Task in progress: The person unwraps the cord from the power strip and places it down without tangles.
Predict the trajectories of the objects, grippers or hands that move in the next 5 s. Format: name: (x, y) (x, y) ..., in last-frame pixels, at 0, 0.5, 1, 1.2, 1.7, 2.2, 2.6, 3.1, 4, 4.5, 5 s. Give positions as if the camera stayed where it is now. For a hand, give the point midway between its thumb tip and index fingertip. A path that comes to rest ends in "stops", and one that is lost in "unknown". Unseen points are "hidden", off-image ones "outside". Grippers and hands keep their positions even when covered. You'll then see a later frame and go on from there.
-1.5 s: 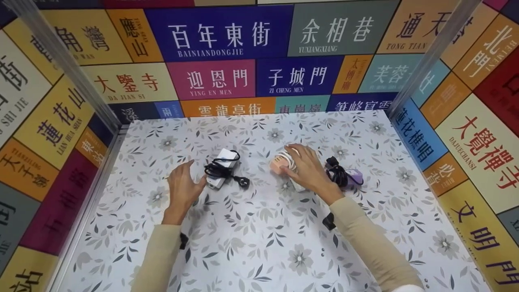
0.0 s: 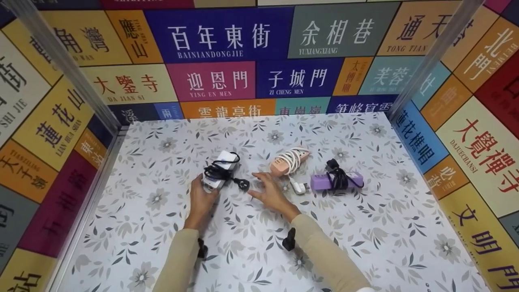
white power strip with black cord: (221, 171) (220, 170) (221, 171) (220, 170) (220, 170) (220, 169) (222, 163) (233, 167) (230, 167) (222, 160) (214, 158)
left hand: (215, 178) (218, 176) (221, 178) (221, 177) (220, 176) (217, 173) (221, 169) (228, 173) (225, 172) (219, 166) (213, 164)
right hand: (255, 179) (247, 179) (244, 181) (245, 181) (244, 182) (247, 185) (257, 177) (269, 158) (282, 153) (294, 180) (304, 195)

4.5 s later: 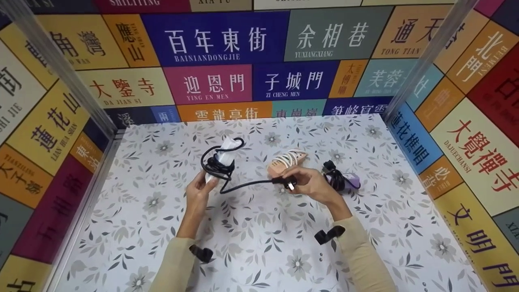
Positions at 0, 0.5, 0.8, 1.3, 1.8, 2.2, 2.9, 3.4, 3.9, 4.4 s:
white power strip with black cord: (220, 163) (212, 161) (209, 160) (207, 160) (212, 162) (213, 163) (214, 163) (220, 166) (227, 169) (215, 167)
left hand: (217, 169) (211, 167) (208, 168) (205, 168) (210, 170) (211, 171) (213, 171) (217, 174) (222, 175) (214, 172)
right hand: (291, 182) (302, 197) (300, 204) (303, 205) (300, 199) (292, 193) (271, 178) (271, 156) (282, 140) (302, 157)

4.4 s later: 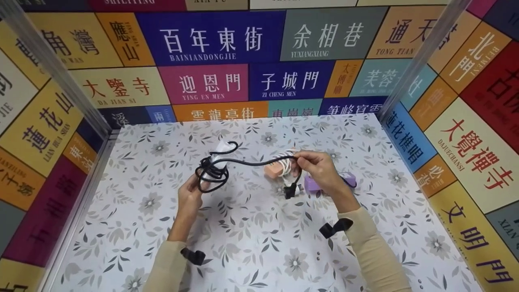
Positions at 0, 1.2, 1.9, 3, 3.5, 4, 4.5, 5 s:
white power strip with black cord: (212, 167) (192, 160) (194, 160) (197, 161) (198, 161) (199, 163) (211, 166) (224, 175)
left hand: (211, 172) (190, 169) (192, 167) (195, 168) (196, 169) (197, 170) (207, 175) (218, 181)
right hand: (298, 156) (335, 200) (326, 218) (284, 186) (268, 178) (263, 182) (268, 163) (278, 149)

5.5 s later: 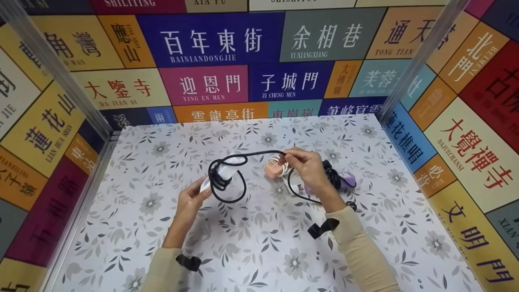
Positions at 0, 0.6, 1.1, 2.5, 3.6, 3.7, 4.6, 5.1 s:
white power strip with black cord: (220, 174) (187, 161) (175, 160) (193, 163) (193, 160) (191, 159) (203, 163) (202, 162)
left hand: (214, 179) (186, 171) (176, 169) (188, 173) (188, 170) (187, 169) (196, 174) (197, 170)
right hand: (287, 152) (295, 192) (291, 208) (321, 228) (264, 225) (266, 218) (269, 148) (295, 132)

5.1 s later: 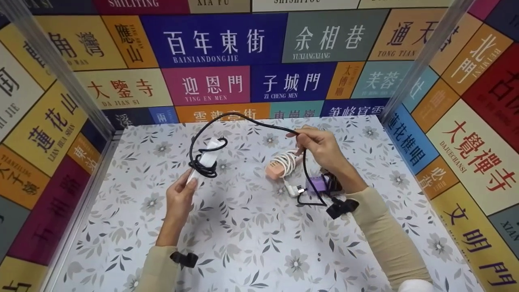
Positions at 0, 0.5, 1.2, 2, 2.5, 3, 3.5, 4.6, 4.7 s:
white power strip with black cord: (204, 162) (189, 158) (172, 153) (190, 158) (190, 159) (191, 159) (197, 159) (203, 164) (204, 165)
left hand: (199, 170) (184, 167) (171, 165) (185, 170) (185, 170) (186, 170) (191, 168) (196, 172) (197, 173)
right hand: (297, 133) (332, 156) (344, 184) (338, 215) (314, 204) (282, 197) (256, 195) (261, 163) (261, 162)

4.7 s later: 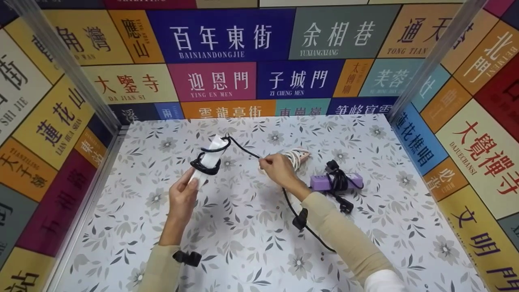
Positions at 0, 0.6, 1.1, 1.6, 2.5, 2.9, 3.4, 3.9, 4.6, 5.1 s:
white power strip with black cord: (208, 161) (222, 168) (217, 167) (201, 161) (186, 157) (190, 162) (195, 165) (197, 166) (200, 169) (203, 168)
left hand: (201, 170) (214, 175) (209, 173) (197, 169) (183, 166) (186, 169) (189, 171) (193, 170) (195, 173) (198, 172)
right hand: (266, 159) (266, 142) (270, 127) (286, 142) (342, 170) (350, 183) (335, 206) (327, 197) (307, 175) (283, 170)

